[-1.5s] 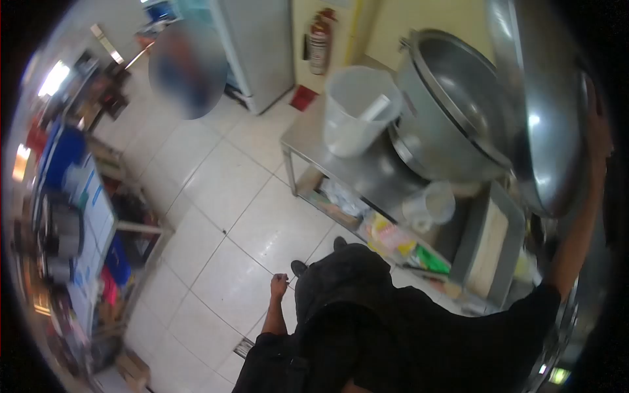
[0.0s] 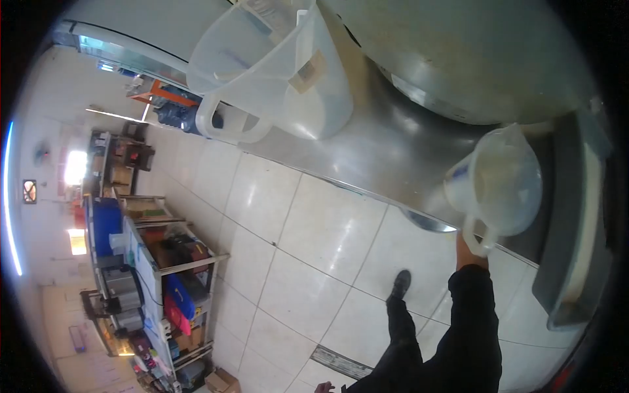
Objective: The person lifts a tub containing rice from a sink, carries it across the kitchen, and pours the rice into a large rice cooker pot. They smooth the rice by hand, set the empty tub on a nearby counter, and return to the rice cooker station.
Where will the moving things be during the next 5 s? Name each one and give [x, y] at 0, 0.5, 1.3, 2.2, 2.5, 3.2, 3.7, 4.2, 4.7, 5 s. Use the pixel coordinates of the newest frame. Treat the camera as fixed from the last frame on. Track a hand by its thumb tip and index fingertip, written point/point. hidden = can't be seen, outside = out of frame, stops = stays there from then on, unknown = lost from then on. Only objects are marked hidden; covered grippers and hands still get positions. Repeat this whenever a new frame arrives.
round steel rice cooker lid: [430, 221] [427, 219] [522, 322] hidden hidden hidden hidden hidden hidden hidden
gray plastic tub: [575, 226] [575, 226] [575, 226] [572, 280] hidden hidden hidden hidden hidden hidden
white rice: [584, 231] [584, 231] [584, 231] [575, 284] hidden hidden hidden hidden hidden hidden
left hand: [329, 377]/[329, 374] [341, 357]/[341, 357] unknown
right hand: [452, 218]/[463, 215] [437, 210]/[448, 197] [565, 351]/[560, 338] unknown

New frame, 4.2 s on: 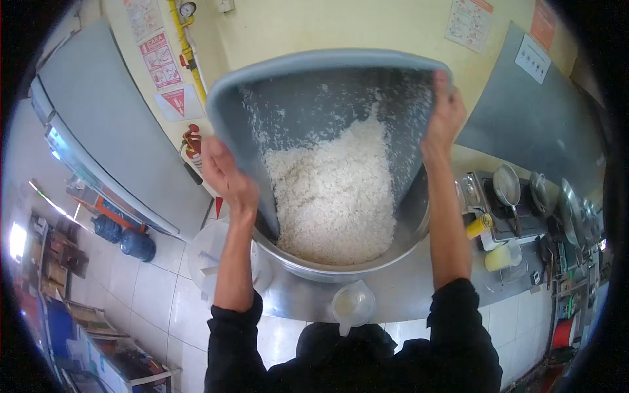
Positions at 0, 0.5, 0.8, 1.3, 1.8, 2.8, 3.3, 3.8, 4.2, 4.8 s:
gray plastic tub: [329, 142] [359, 100] [352, 97] [352, 56] [328, 56] [355, 65] [343, 46] [376, 52] [377, 22] [378, 24]
white rice: [332, 196] [348, 219] stops
left hand: [217, 147]/[232, 152] [221, 191]/[175, 184] [205, 167]/[150, 173] [201, 164]/[143, 162] [188, 94]/[207, 100] outside/[254, 18] unknown
right hand: [437, 76]/[437, 82] [567, 193]/[548, 157] [582, 199]/[562, 163] [587, 152]/[570, 102] [497, 32]/[475, 46] outside [365, 106]/[370, 100] [374, 120]/[384, 100] [291, 158]/[290, 134] [407, 186]/[394, 186]

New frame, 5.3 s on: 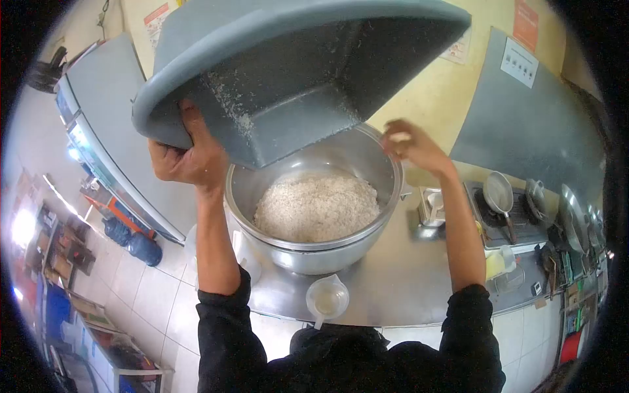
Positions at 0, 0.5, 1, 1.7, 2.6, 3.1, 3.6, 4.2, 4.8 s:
gray plastic tub: [290, 71] [302, 65] [288, 50] [317, 71] [339, 47] [342, 55] [336, 69] [390, 73] [333, 26]
left hand: [186, 102]/[181, 105] [201, 122]/[194, 116] [187, 106]/[189, 104] [199, 60]/[185, 59] [278, 121]/[276, 113] [294, 123]/[289, 114] [304, 188]/[304, 184] [329, 165]/[325, 162] [297, 193]/[295, 183]
right hand: [391, 144]/[388, 132] [397, 80]/[398, 71] [381, 51]/[377, 47] [409, 42]/[415, 25] [440, 49]/[453, 19] [448, 70]/[463, 38] [433, 100]/[451, 58] [484, 118]/[507, 88] [450, 68]/[476, 45]

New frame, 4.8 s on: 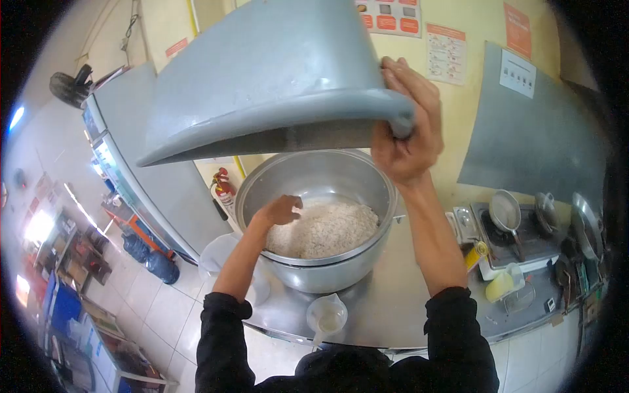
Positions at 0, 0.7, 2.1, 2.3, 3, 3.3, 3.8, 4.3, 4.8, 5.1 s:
gray plastic tub: [280, 88] [247, 107] [517, 283] [508, 292] [475, 302] [466, 302] [468, 299] [498, 266] [483, 269] [528, 224]
left hand: [300, 217]/[298, 208] [289, 223]/[292, 218] [295, 155]/[296, 153] [294, 155]/[295, 152] [296, 154]/[296, 152] [291, 116]/[287, 114] [284, 140]/[286, 130] [322, 220]/[330, 204] [320, 231]/[321, 218] [314, 233]/[312, 220]
right hand: [380, 98]/[390, 73] [331, 96]/[307, 67] unknown

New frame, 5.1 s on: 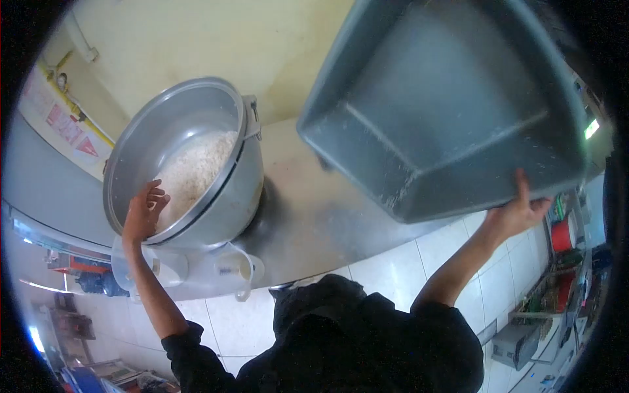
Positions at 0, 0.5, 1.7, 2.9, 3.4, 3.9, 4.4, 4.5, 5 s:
gray plastic tub: [442, 103] [140, 22] [126, 29] [405, 232] [368, 236] [366, 230] [369, 225] [367, 225] [364, 228]
left hand: [165, 198]/[160, 184] [181, 74]/[190, 54] [169, 172]/[167, 164] [194, 136]/[210, 140] [162, 178]/[170, 193] [161, 206]/[165, 218] [179, 221]/[188, 234] [182, 196]/[197, 207] [208, 188]/[225, 192]
right hand: [520, 171]/[543, 174] outside outside [457, 304]/[473, 300] [425, 287]/[440, 280] [424, 274]/[439, 267] [431, 264]/[442, 260] [429, 263]/[440, 259] [424, 267]/[436, 262]

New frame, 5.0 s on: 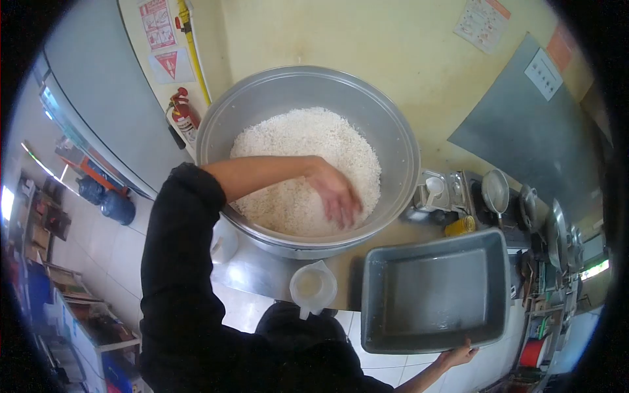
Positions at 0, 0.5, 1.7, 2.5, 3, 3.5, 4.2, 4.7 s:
gray plastic tub: [435, 293] [430, 294] [429, 289] [442, 304] outside outside outside outside
left hand: [355, 209]/[359, 218] [286, 176]/[283, 190] [316, 77]/[339, 75] [292, 67]/[272, 82] [490, 313]/[497, 288] [351, 392]/outside outside outside
right hand: [467, 338]/[475, 336] [461, 338]/[469, 336] [462, 333]/[469, 332] [465, 351]/[477, 349] outside outside unknown

